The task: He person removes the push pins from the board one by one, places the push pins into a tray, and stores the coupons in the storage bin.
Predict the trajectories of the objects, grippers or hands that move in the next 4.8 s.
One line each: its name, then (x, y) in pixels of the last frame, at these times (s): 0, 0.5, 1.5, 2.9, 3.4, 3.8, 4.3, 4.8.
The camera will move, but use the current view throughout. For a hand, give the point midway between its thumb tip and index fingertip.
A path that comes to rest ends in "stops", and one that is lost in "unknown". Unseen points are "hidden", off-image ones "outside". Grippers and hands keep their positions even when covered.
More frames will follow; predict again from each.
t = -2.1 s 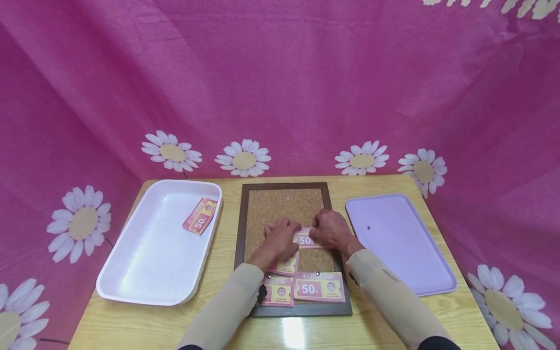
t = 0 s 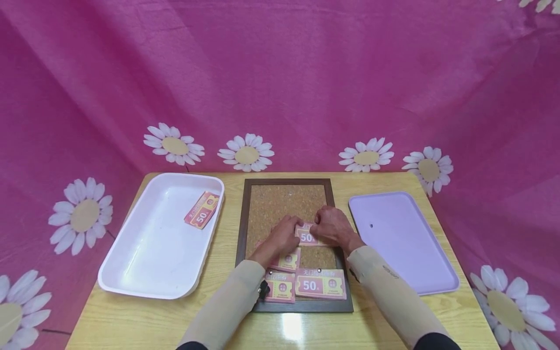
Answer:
pink and yellow coupon: (314, 235) (314, 235) (314, 234) (259, 215) (233, 215) (213, 217) (204, 224) (195, 225)
small dark push pin: (314, 224) (315, 223) (317, 219) (339, 222) (356, 226) (361, 229) (369, 233) (376, 238)
left hand: (303, 229) (303, 229) (302, 227) (247, 212) (220, 216) (202, 220) (193, 227) (185, 231)
right hand: (318, 224) (318, 224) (320, 221) (341, 222) (356, 225) (362, 228) (368, 233) (374, 237)

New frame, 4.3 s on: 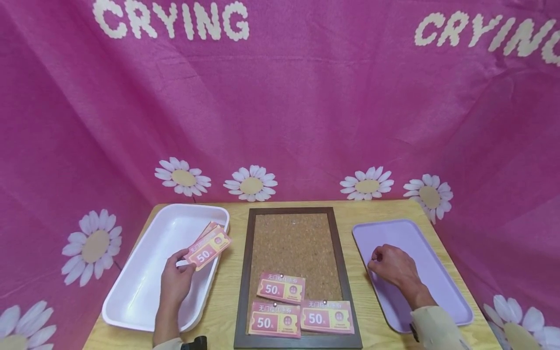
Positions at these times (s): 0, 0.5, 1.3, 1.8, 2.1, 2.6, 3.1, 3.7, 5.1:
pink and yellow coupon: (208, 250) (200, 252) (194, 264) stops
small dark push pin: (374, 259) (381, 264) (387, 272) (390, 273) (391, 273) (389, 271) hidden hidden (386, 270)
left hand: (198, 254) (190, 257) (185, 268) (186, 271) (189, 271) (192, 270) (195, 268) (205, 263) (240, 259)
right hand: (373, 258) (379, 263) (388, 272) (389, 273) (391, 273) (385, 268) (376, 264) (364, 265) (322, 267)

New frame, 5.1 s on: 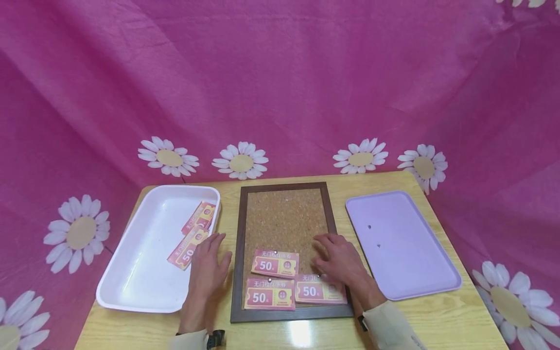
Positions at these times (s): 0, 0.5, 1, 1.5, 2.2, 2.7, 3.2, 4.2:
left hand: (233, 240) (251, 246) (260, 251) (264, 252) stops
right hand: (316, 245) (303, 249) (293, 251) (287, 250) (281, 250) stops

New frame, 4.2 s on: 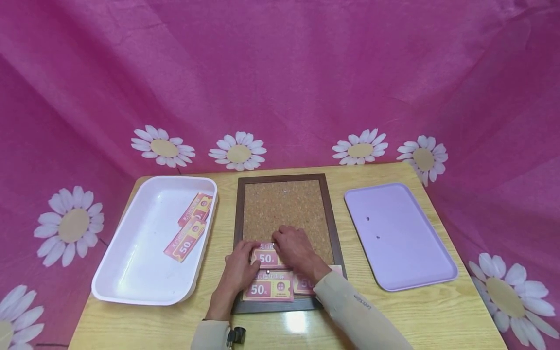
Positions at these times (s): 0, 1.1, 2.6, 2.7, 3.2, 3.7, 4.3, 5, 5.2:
pink and yellow coupon: (273, 257) (273, 257) (273, 257) (273, 256) (271, 254) (263, 249) (243, 240) (214, 238) (204, 241)
small dark push pin: (274, 244) (274, 244) (274, 242) (276, 242) (285, 240) (293, 241) (308, 241) (337, 243) (344, 245)
left hand: (264, 248) (264, 247) (264, 247) (263, 247) (263, 243) (251, 239) (232, 232) (202, 235) (193, 238)
right hand: (277, 240) (278, 240) (278, 242) (279, 242) (290, 242) (298, 241) (310, 242) (338, 243) (344, 244)

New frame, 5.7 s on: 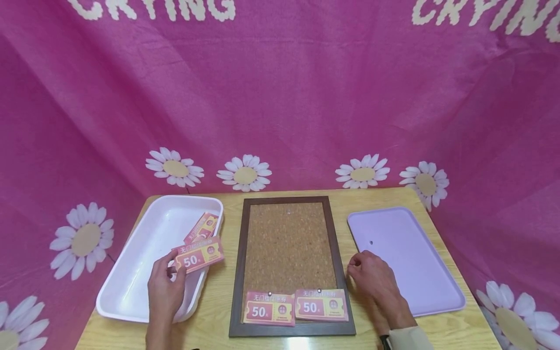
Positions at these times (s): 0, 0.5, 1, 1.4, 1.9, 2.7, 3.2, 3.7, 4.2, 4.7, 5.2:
pink and yellow coupon: (199, 256) (193, 250) (183, 240) (179, 232) (175, 225) (179, 224) (186, 227) (191, 234) (193, 240) stops
small dark push pin: (352, 264) (361, 257) (368, 258) (372, 256) (377, 256) stops
left hand: (189, 254) (181, 249) (173, 240) (170, 232) (164, 227) (170, 224) (177, 225) (185, 231) (188, 242) (193, 249) (190, 240)
right hand: (353, 264) (362, 257) (368, 257) (372, 256) (374, 256) (378, 257) (377, 258) (377, 259) (376, 258) (375, 258) (374, 254)

